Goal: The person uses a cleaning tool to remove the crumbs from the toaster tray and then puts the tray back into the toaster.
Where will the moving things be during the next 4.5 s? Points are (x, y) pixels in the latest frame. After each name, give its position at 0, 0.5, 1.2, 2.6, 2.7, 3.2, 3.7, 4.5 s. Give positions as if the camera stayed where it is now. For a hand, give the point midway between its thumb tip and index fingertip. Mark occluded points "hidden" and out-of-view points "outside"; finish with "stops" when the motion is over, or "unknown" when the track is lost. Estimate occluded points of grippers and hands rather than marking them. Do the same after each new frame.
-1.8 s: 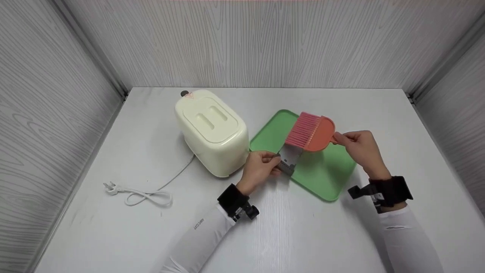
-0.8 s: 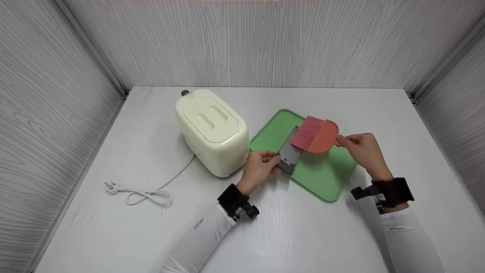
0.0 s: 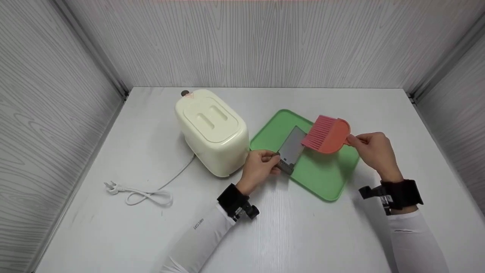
orange hand brush with pink bristles: (330, 135) (333, 134) (335, 130) (310, 145) (310, 147) (314, 149) (319, 146) (325, 141)
gray metal toaster crumb tray: (292, 150) (292, 151) (291, 150) (284, 164) (283, 165) (285, 156) (289, 152) (291, 152)
right hand: (343, 136) (348, 136) (352, 133) (326, 145) (326, 145) (329, 146) (334, 144) (338, 141)

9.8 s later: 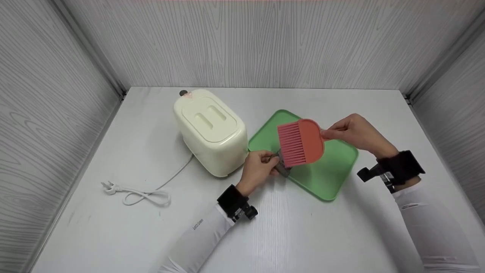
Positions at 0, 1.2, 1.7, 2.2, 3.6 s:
orange hand brush with pink bristles: (304, 143) (310, 142) (314, 141) (318, 138) (328, 129)
gray metal toaster crumb tray: (281, 162) (284, 158) (286, 155) (288, 153) (290, 153)
right hand: (318, 132) (322, 133) (327, 131) (330, 130) (342, 124)

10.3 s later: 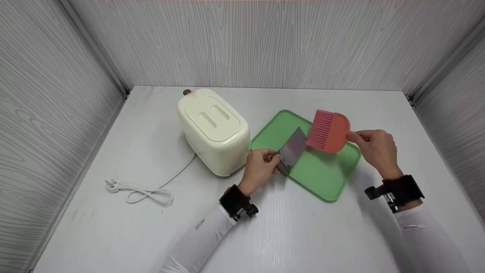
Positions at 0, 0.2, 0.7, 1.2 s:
orange hand brush with pink bristles: (331, 131) (333, 130) (333, 122) (323, 118)
right hand: (344, 132) (347, 130) (347, 122) (336, 117)

